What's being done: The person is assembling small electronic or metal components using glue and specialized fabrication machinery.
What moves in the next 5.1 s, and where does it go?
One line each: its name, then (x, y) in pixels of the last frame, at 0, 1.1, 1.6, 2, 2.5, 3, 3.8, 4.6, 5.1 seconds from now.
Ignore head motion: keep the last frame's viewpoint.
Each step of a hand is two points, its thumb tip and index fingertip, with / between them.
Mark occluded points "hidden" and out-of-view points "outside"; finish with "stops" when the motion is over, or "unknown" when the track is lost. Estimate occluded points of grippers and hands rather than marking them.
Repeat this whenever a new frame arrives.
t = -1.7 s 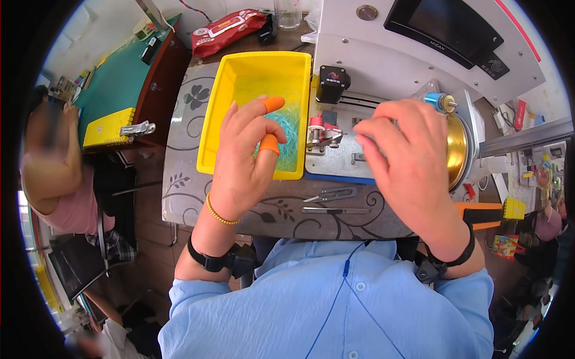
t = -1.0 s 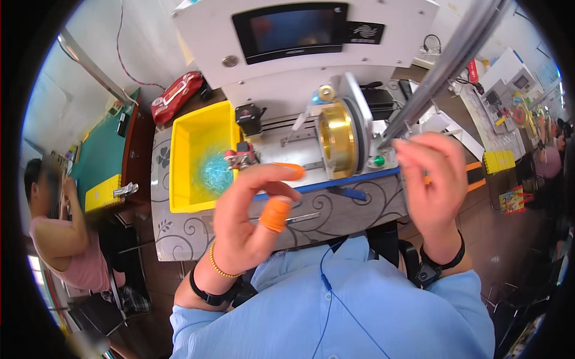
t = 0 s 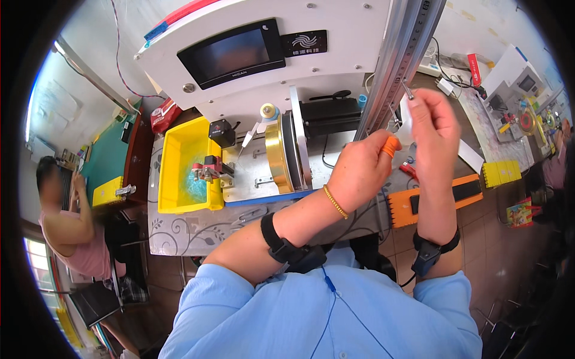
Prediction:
left hand: (389, 144)/(393, 148) (381, 226)/(386, 211) (408, 230)/(428, 197) (398, 231)/(419, 200) (396, 234)/(419, 203) (398, 234)/(421, 202) (409, 217)/(424, 195) (384, 150)/(395, 160) (366, 190)/(372, 203)
right hand: (409, 99)/(405, 96) (436, 133)/(436, 135) (489, 226)/(490, 229) (472, 203)/(473, 206) (471, 205)/(474, 207) (448, 215)/(449, 216) (445, 296)/(445, 296) (421, 94)/(416, 97) (394, 145)/(385, 146)

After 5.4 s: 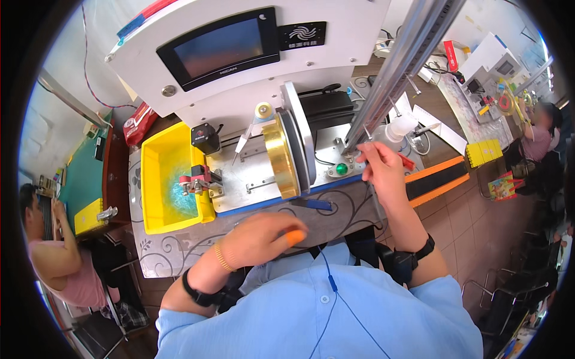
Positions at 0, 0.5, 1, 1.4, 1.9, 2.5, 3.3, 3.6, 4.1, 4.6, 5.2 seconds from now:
left hand: (303, 235)/(306, 228) (282, 156)/(297, 144) (261, 190)/(260, 184) (235, 202)/(233, 198) (227, 212)/(223, 200) (227, 203)/(231, 202) (261, 182)/(279, 173) (238, 159)/(251, 145) (252, 170)/(259, 153) (238, 180)/(248, 179) (239, 175)/(249, 158)
right hand: (366, 145)/(357, 148) (305, 148)/(298, 135) (352, 178)/(346, 168) (279, 204)/(268, 196) (252, 203)/(246, 197) (232, 184)/(236, 183) (234, 126)/(240, 112) (277, 97)/(291, 89) (240, 148)/(237, 144) (247, 164)/(230, 156) (226, 162)/(225, 157)

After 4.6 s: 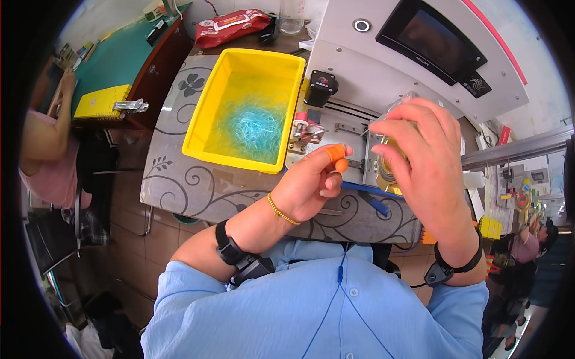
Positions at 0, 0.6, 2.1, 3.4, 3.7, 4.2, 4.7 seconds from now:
left hand: (337, 149)/(348, 153) (346, 145)/(357, 135) (292, 149)/(289, 148) (282, 146)/(284, 147) (284, 147)/(287, 147) (290, 149)/(285, 149) (288, 149)/(284, 150)
right hand: (390, 147)/(388, 131) (369, 132)/(374, 126) (375, 225)/(376, 223) stops

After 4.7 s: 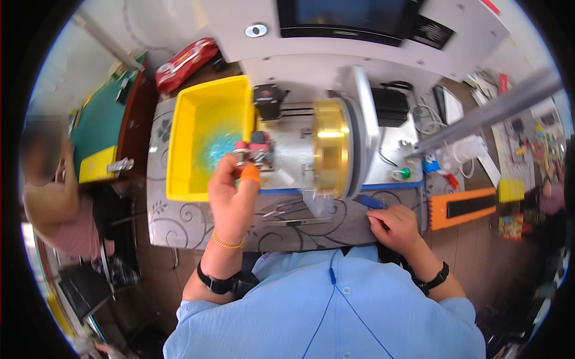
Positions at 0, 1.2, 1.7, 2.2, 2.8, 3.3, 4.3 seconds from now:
white plastic glue bottle: (461, 152) (508, 178) (384, 94) (298, 66) (318, 113) (319, 111) (515, 171)
left hand: (254, 171)/(249, 174) (260, 179)/(256, 175) (275, 181)/(273, 176) (274, 178)/(273, 176) (275, 183)/(275, 180) (275, 183)/(274, 180) (270, 182)/(269, 180)
right hand: (373, 219)/(372, 217) (518, 181)/(516, 169) (430, 70)/(390, 52) (286, 47)/(293, 55) (314, 128)/(336, 87) (315, 125)/(338, 85) (530, 180)/(527, 145)

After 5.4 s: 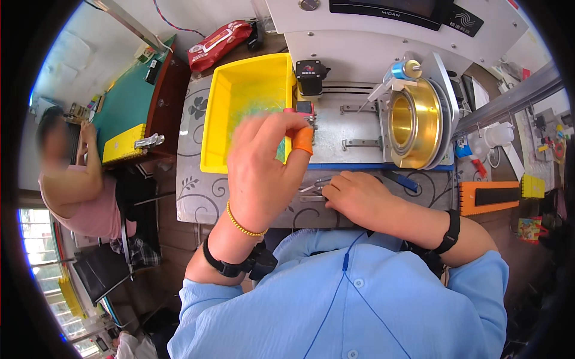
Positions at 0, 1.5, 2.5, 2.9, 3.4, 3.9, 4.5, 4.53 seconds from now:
long flat metal blade tool: (314, 198) (381, 188) (348, 169) (350, 167) (354, 205) (326, 178) stops
left hand: (297, 134)/(296, 129) (326, 94)/(325, 95) (329, 94)/(328, 94) (329, 95)/(328, 95) (319, 91)/(319, 91) (240, 126)/(241, 120) (295, 139)/(295, 121) (296, 139)/(296, 121)
right hand: (330, 205)/(334, 198) (368, 199)/(360, 174) (350, 186)/(333, 167) (349, 182)/(334, 166) (352, 215)/(337, 193) (340, 130)/(338, 118) (329, 120)/(331, 115) (330, 122)/(331, 117)

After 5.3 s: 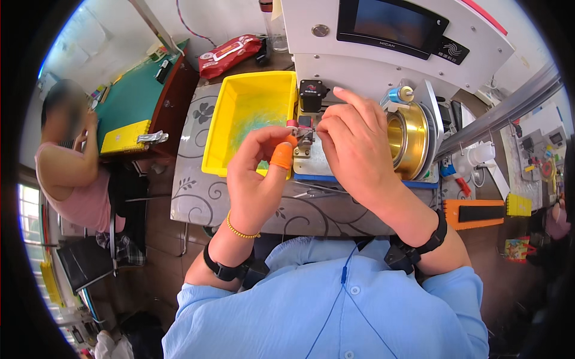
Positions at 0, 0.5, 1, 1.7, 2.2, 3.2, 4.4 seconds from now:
left hand: (286, 147)/(286, 130) (349, 183)/(357, 165) (471, 156)/(468, 139) (461, 175)/(460, 181) (447, 195)/(446, 203) (441, 231)/(461, 211) unknown
right hand: (325, 133)/(327, 127) (431, 182)/(441, 165) (499, 133)/(494, 124) (501, 133)/(496, 129) (478, 148)/(471, 145) (502, 241)/(502, 243) (473, 229)/(473, 229)

